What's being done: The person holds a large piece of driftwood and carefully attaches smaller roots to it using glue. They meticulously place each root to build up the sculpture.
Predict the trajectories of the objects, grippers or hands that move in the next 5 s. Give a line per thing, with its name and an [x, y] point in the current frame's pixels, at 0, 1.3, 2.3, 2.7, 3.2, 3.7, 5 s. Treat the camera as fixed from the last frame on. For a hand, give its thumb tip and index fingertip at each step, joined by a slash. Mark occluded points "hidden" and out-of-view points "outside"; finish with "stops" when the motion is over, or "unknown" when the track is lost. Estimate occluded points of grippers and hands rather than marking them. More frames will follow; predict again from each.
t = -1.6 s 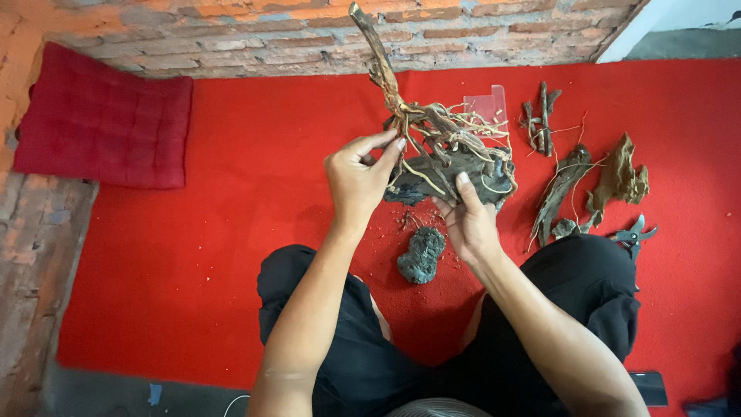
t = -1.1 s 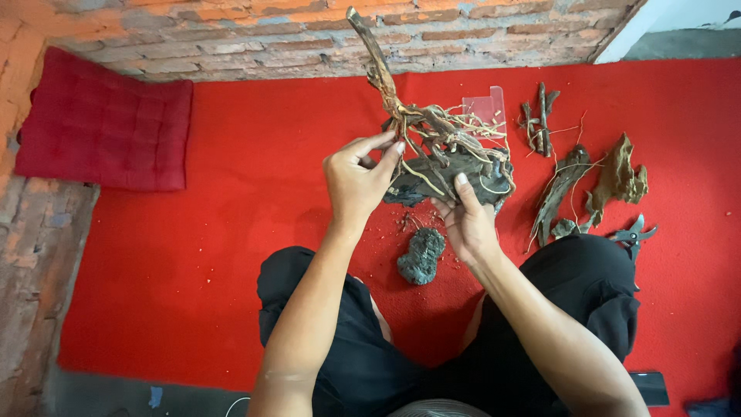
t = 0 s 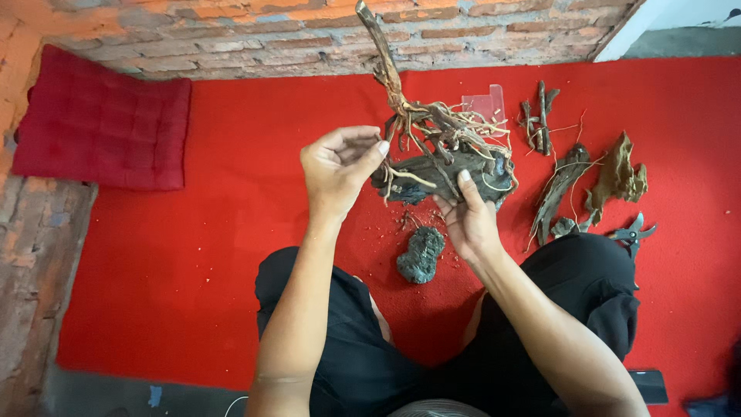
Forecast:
small forked root: [395, 174] [412, 177] [404, 178] [408, 181] [404, 180] [403, 177] [408, 174]
left hand: [387, 145]/[375, 129] [415, 149]/[410, 136] [405, 147]/[396, 129] [412, 150]/[406, 133] [403, 151]/[393, 126] stops

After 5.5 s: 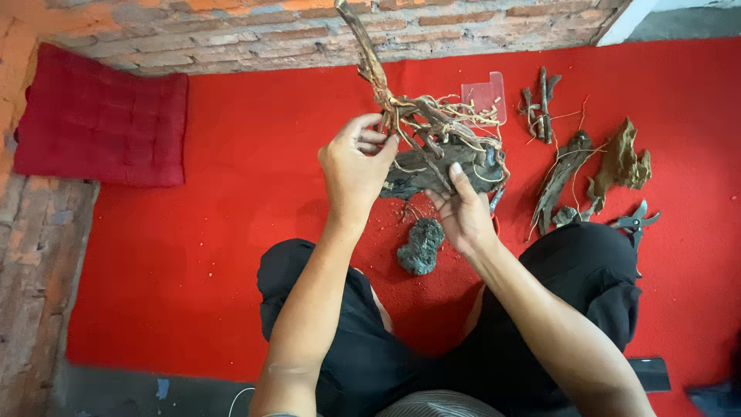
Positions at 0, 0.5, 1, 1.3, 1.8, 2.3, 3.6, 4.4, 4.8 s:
large driftwood sculpture with roots: [440, 152] [442, 150] [442, 150] [441, 152] [441, 152] [437, 155] [420, 178] [430, 166] [421, 162]
small forked root: [401, 167] [401, 166] [400, 167] [403, 166] [401, 165] [395, 164] [392, 204] [415, 200] [403, 199]
left hand: [395, 140]/[381, 119] [395, 137]/[382, 121] [394, 136]/[387, 126] [396, 136]/[388, 127] [389, 134]/[389, 128] [391, 141]/[391, 133] [400, 126]/[413, 100] [396, 170]/[402, 172] [400, 166]/[407, 164]
right hand: [453, 162]/[444, 163] [454, 163]/[444, 165] [455, 164]/[444, 165] [454, 164]/[443, 164] [455, 164]/[443, 165] [451, 166]/[438, 168] [455, 176]/[439, 182] [464, 157]/[455, 157] [461, 151]/[449, 163]

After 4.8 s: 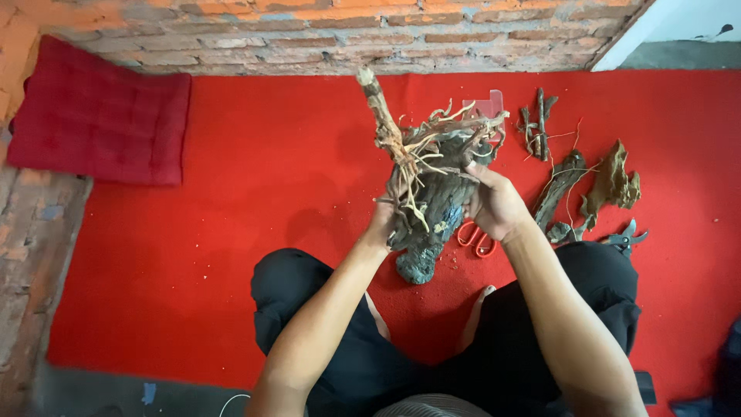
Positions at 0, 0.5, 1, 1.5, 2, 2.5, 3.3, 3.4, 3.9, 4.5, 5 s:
large driftwood sculpture with roots: [434, 176] [419, 166] [417, 170] [418, 163] [411, 165] [409, 164] [413, 165] [413, 164] [415, 167] [420, 168] [421, 169]
small forked root: [415, 211] [399, 201] [410, 204] [418, 199] [426, 198] [436, 182] [503, 157] [503, 158] [438, 176] [417, 196] [415, 201]
left hand: [415, 179]/[421, 177] [391, 170]/[401, 166] [398, 180]/[410, 172] [398, 177]/[410, 171] [392, 173]/[409, 169] [388, 170]/[409, 163] [396, 172]/[406, 168] [401, 174]/[407, 170] [393, 173]/[408, 170] [404, 172]/[422, 172] [405, 177]/[420, 175]
right hand: [472, 167]/[460, 178] [470, 160]/[472, 191] [412, 204]/[407, 192] [423, 196]/[424, 190] [433, 195]/[436, 191] [450, 177]/[455, 180] [507, 157]/[501, 159] [511, 156]/[501, 159] [455, 174]/[472, 139] [436, 200]/[437, 169] [431, 206]/[428, 174]

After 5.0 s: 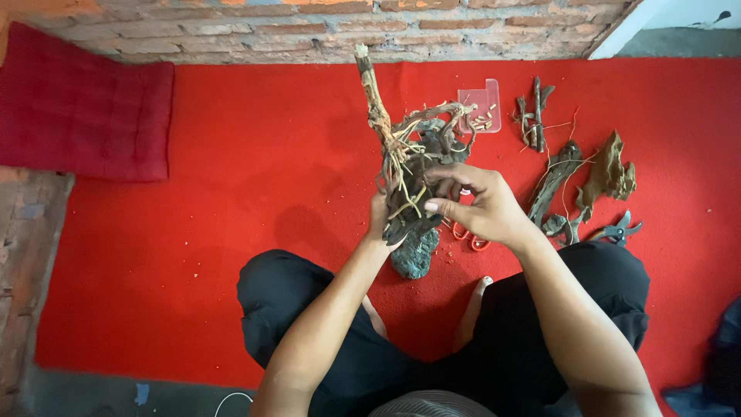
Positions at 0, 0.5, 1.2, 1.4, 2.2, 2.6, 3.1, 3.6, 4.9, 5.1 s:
left hand: [401, 175]/[416, 172] [368, 207]/[381, 203] [370, 220]/[381, 213] [370, 223]/[382, 215] [420, 186]/[431, 174] [399, 175]/[417, 171] [393, 184]/[408, 180] [397, 183]/[411, 177] [408, 176]/[420, 171] [410, 174]/[423, 168]

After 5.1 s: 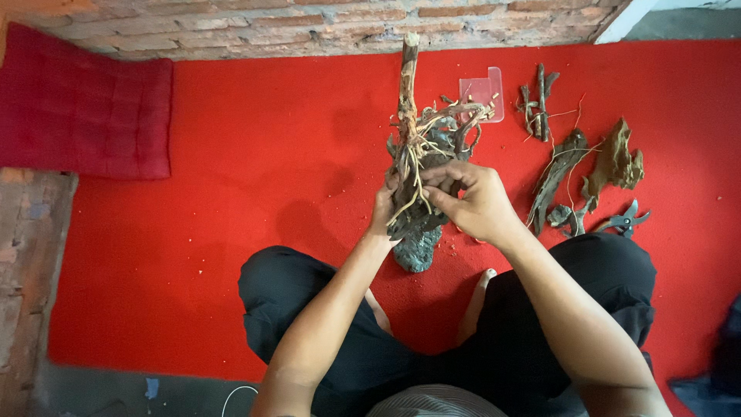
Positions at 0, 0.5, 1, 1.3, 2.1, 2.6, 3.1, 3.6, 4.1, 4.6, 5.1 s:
large driftwood sculpture with roots: [426, 161] [412, 155] [405, 151] [404, 151] [404, 157] [401, 156] [399, 155] [400, 156] [400, 156] [405, 156] [407, 160]
small forked root: [416, 195] [427, 188] [432, 186] [433, 187] [427, 190] [424, 190] [424, 190] [421, 190] [417, 190] [412, 198] [402, 213]
left hand: [409, 167]/[423, 161] [402, 161]/[389, 157] [408, 165]/[386, 156] [407, 168]/[385, 158] [401, 164]/[394, 164] [403, 164]/[396, 165] [398, 163]/[398, 159] [406, 159]/[402, 155] [406, 157]/[402, 158] [400, 161]/[411, 165] [398, 162]/[407, 164]
right hand: [424, 193]/[420, 180] [439, 180]/[433, 171] [439, 174]/[438, 168] [442, 175]/[439, 172] [432, 177]/[431, 174] [430, 174]/[429, 170] [432, 174]/[429, 168] [428, 174]/[427, 167] [426, 175]/[428, 165] [421, 189]/[427, 175] [407, 209]/[422, 201]

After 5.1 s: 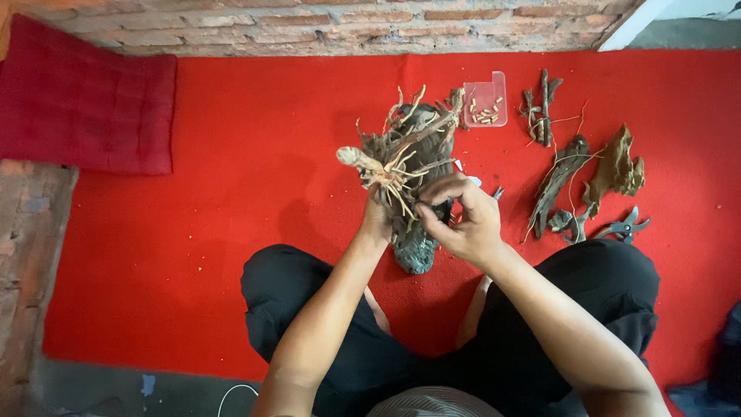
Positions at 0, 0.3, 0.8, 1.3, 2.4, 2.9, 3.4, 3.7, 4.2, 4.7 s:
small forked root: [410, 213] [412, 214] [418, 209] [420, 206] [421, 203] [415, 201] [419, 200] [420, 199] [429, 184] [427, 187]
left hand: [404, 163]/[413, 166] [404, 164]/[412, 164] [407, 165]/[412, 164] [407, 164]/[410, 160] [407, 166]/[404, 158] [406, 165]/[402, 160] [403, 166]/[404, 163] [403, 163]/[406, 160] [401, 156]/[405, 154] [396, 150]/[405, 150]
right hand: [414, 210]/[430, 202] [417, 203]/[435, 203] [420, 201]/[441, 203] [424, 197]/[441, 203] [425, 194]/[437, 194] [419, 203]/[422, 191] [427, 198]/[425, 190] [425, 195]/[425, 186] [438, 173]/[439, 163] [440, 174]/[440, 167]

